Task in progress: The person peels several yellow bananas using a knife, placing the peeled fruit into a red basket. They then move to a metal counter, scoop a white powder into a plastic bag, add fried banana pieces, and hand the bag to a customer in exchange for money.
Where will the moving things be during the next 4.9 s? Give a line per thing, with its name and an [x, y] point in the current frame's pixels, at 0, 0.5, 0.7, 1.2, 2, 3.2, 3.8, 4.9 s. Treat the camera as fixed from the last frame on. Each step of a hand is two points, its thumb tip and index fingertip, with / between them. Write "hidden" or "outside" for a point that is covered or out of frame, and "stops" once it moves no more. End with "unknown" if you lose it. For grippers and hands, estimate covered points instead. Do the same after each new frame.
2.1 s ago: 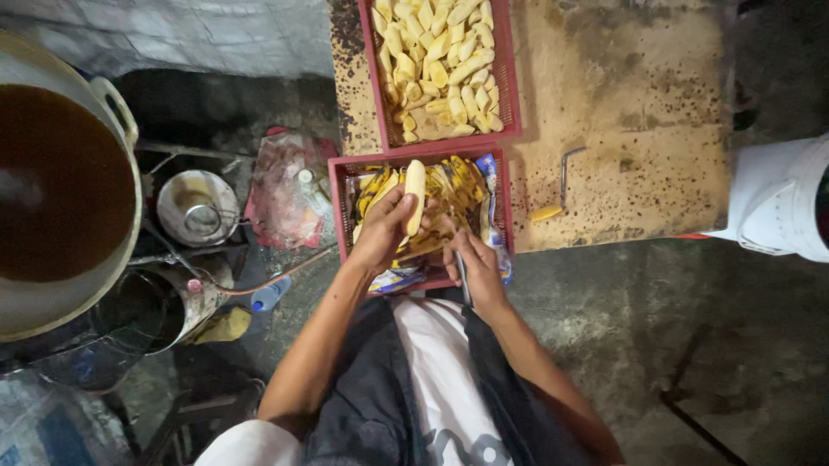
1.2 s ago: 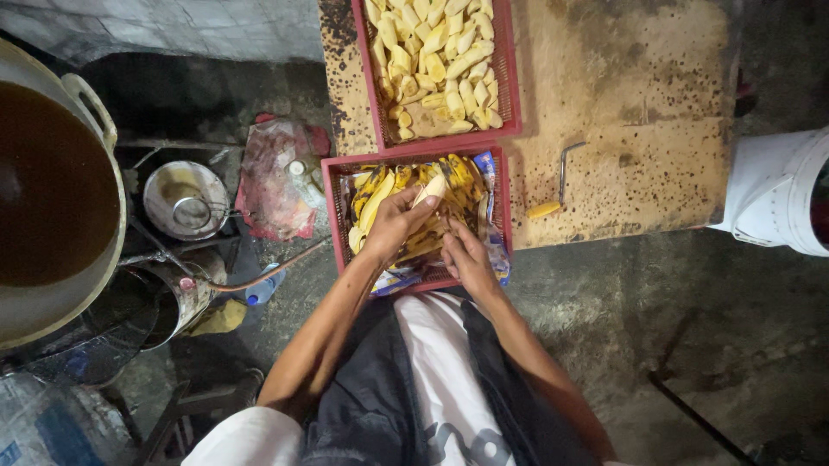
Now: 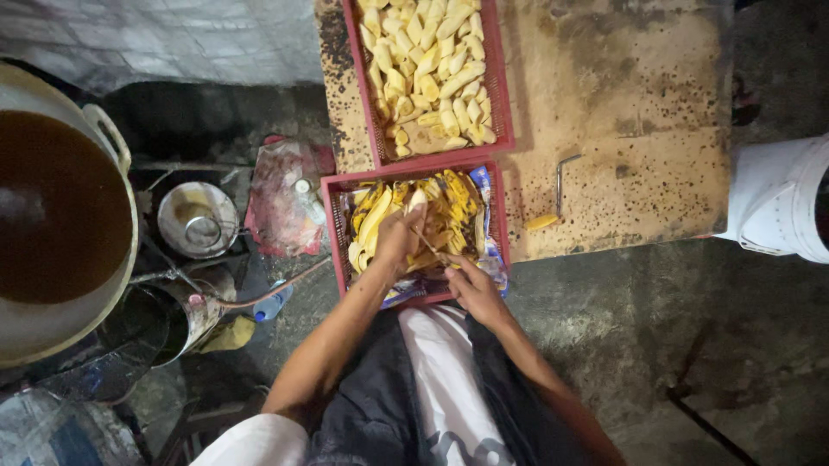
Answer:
metal knife: [437, 252] [473, 258] [468, 255] [437, 237] [408, 212] [425, 237] [395, 194] [361, 211]
small yellow banana: hidden hidden hidden hidden hidden [387, 229] [366, 249] [366, 255]
left hand: [422, 201]/[429, 206] [383, 110]/[382, 103] [325, 180]/[321, 172] [399, 213]/[384, 189] [401, 231]/[399, 208] [395, 243]/[380, 213] [378, 260]/[363, 250] [377, 267]/[359, 247]
right hand: [449, 272]/[443, 260] [471, 266]/[459, 257] [467, 263]/[455, 256] [445, 251]/[431, 247] [408, 224]/[409, 216] [410, 224]/[392, 214] [384, 199]/[387, 172] [353, 225]/[361, 224]

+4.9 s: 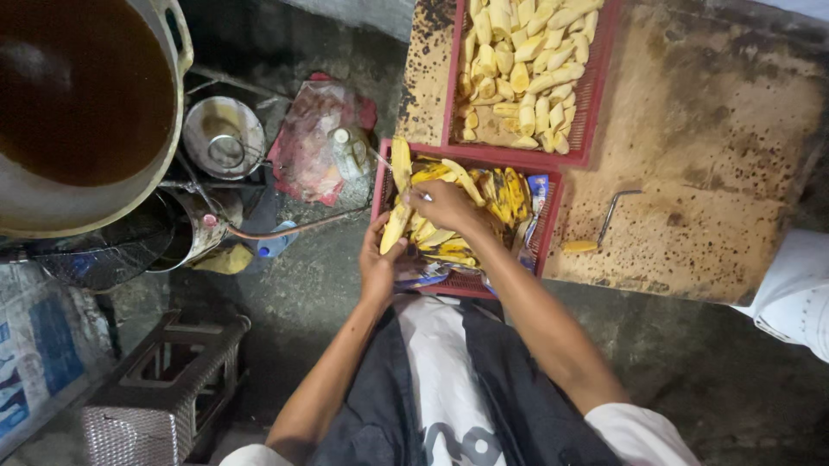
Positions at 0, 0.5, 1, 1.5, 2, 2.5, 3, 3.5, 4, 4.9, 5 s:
metal knife: [407, 183] [442, 206] [472, 255] [478, 242] [475, 241] [463, 246] [473, 253] [503, 261] [511, 255] [489, 254] [488, 252]
small yellow banana: [395, 227] [411, 228] [417, 192] [466, 198] [471, 194] [470, 199] [467, 177] [487, 120] hidden hidden hidden
bunch of banana peels: [430, 228] [430, 228] [430, 228] [430, 228] [430, 228] [430, 228] [430, 228] [430, 228] [430, 228] [436, 209] [431, 207]
left hand: [403, 242]/[389, 216] [410, 247]/[396, 222] [415, 195]/[429, 185] [465, 204]/[476, 199] [471, 194]/[475, 199] [471, 195]/[477, 202] [470, 179]/[474, 183] [506, 118]/[493, 114] [490, 92]/[484, 85] [401, 230]/[376, 205] [401, 231]/[380, 209]
right hand: [395, 194]/[403, 196] [424, 199]/[424, 219] [478, 230]/[459, 216] [477, 252]/[470, 234] [477, 260]/[474, 244] [468, 263]/[464, 248] [482, 276]/[477, 259] [505, 280]/[498, 266] [511, 271]/[504, 261] [483, 263]/[475, 259] [482, 265]/[476, 256]

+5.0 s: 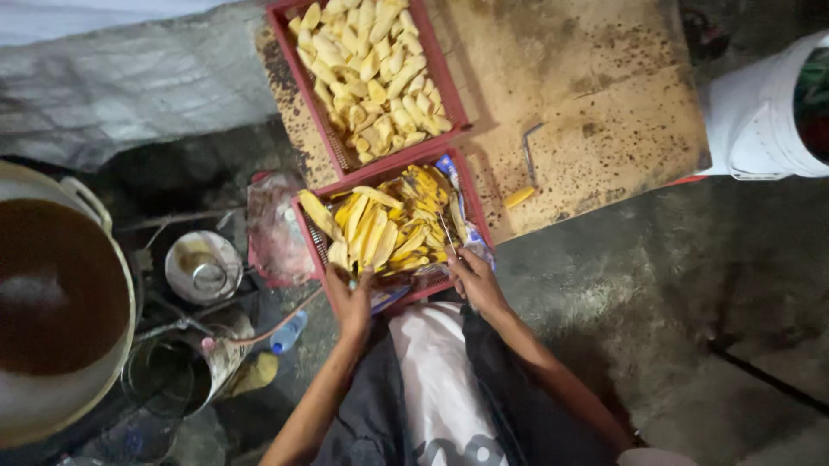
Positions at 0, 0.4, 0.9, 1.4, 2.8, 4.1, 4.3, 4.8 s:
metal knife: [452, 246] [497, 196] [516, 160] hidden [644, 270] [583, 440] [602, 429] [539, 390]
left hand: [367, 268]/[341, 259] [353, 252]/[345, 244] [347, 244]/[379, 236] [362, 252]/[365, 238] outside outside outside outside
right hand: [452, 259]/[445, 254] [492, 224]/[510, 191] [506, 186]/[530, 151] [462, 266]/[460, 234] [620, 278]/[648, 252] [574, 432]/[584, 415] [598, 436]/[612, 418] [529, 389]/[524, 365]

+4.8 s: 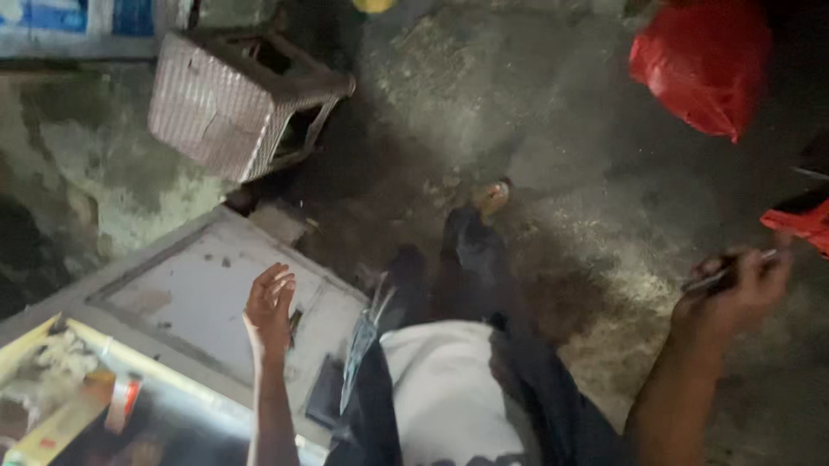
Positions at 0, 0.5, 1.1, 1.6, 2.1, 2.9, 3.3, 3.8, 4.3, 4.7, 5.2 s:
metal knife: [751, 263] [813, 193] [746, 185] hidden hidden outside outside outside outside outside outside
left hand: [288, 281]/[277, 265] [320, 277]/[314, 267] outside outside outside outside outside outside outside outside outside
right hand: [747, 251]/[776, 228] outside [757, 171]/[736, 149] [826, 112]/[825, 98] outside outside outside outside outside outside outside

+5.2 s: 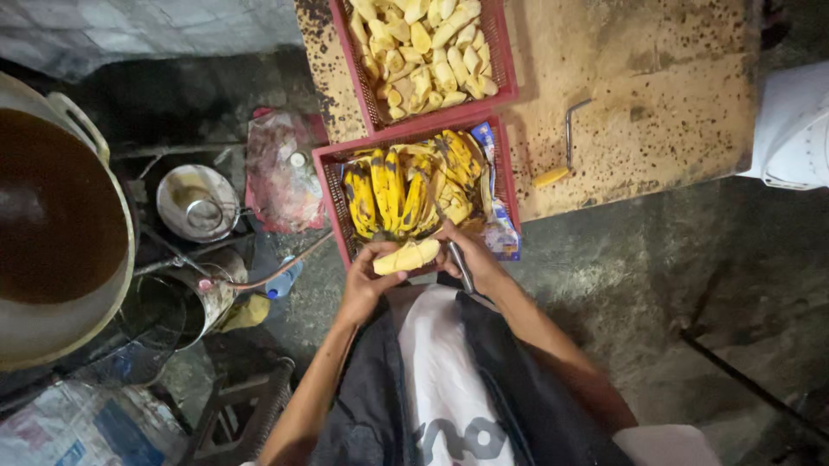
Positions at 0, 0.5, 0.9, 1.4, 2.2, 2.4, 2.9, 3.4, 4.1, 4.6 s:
metal knife: [453, 246] [451, 243] [437, 219] [441, 218] [435, 234] [435, 233] [439, 234] [478, 225] [489, 222] [452, 206]
small yellow banana: [407, 256] [385, 197] [413, 175] [427, 178] [420, 174] [425, 174] [424, 183] [448, 95] hidden hidden
small yellow banana: [413, 201] [413, 201] [413, 201] [413, 201] [413, 201] [413, 201] [413, 201] [413, 201] [413, 201] [438, 223]
left hand: [405, 273]/[395, 248] [381, 215]/[395, 197] [408, 185]/[422, 177] [424, 190]/[435, 184] [422, 172]/[430, 177] [425, 174]/[435, 181] [426, 179]/[436, 187] [458, 98]/[443, 81] [341, 173]/[341, 170] [439, 195]/[433, 176]
right hand: [448, 223]/[432, 240] [451, 214]/[432, 202] [445, 232]/[431, 216] [444, 233]/[436, 215] [440, 248]/[436, 231] [438, 245]/[434, 228] [439, 243]/[434, 231] [485, 249]/[478, 233] [494, 233]/[481, 225] [458, 224]/[448, 215]

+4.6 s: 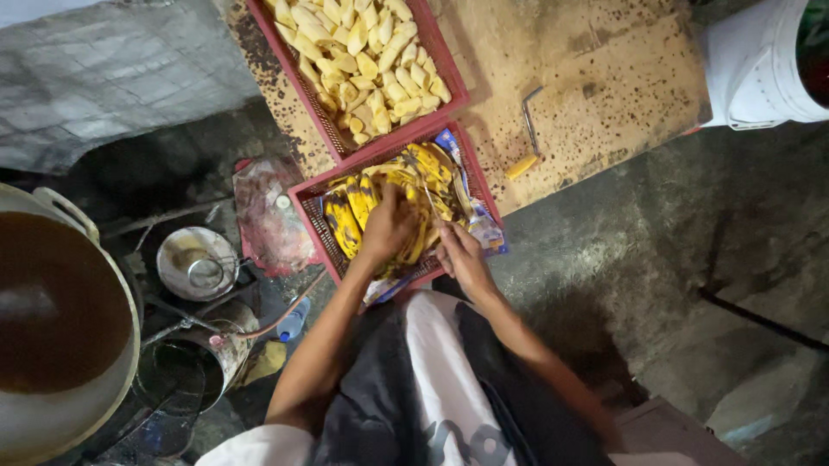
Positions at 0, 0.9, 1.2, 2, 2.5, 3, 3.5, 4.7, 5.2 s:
metal knife: [435, 215] [427, 257] [469, 256] [445, 242] [405, 200] [431, 239] [434, 235] [430, 188] [426, 193]
small yellow banana: [414, 233] [405, 228] [373, 223] [409, 240] [383, 265] [397, 256] [387, 179] [353, 92] [394, 147]
left hand: [419, 207]/[410, 190] [409, 242]/[399, 220] [373, 227]/[361, 208] [418, 246]/[404, 224] [386, 274]/[375, 265] [395, 271]/[384, 246] [384, 178]/[395, 162] [359, 73]/[366, 63] [393, 154]/[404, 140]
right hand: [444, 231]/[433, 224] [427, 235]/[422, 235] [465, 231]/[459, 229] [437, 231]/[419, 221] [394, 200]/[385, 183] [423, 217]/[416, 242] [431, 218]/[418, 201] [434, 192]/[425, 181] [428, 199]/[421, 184]

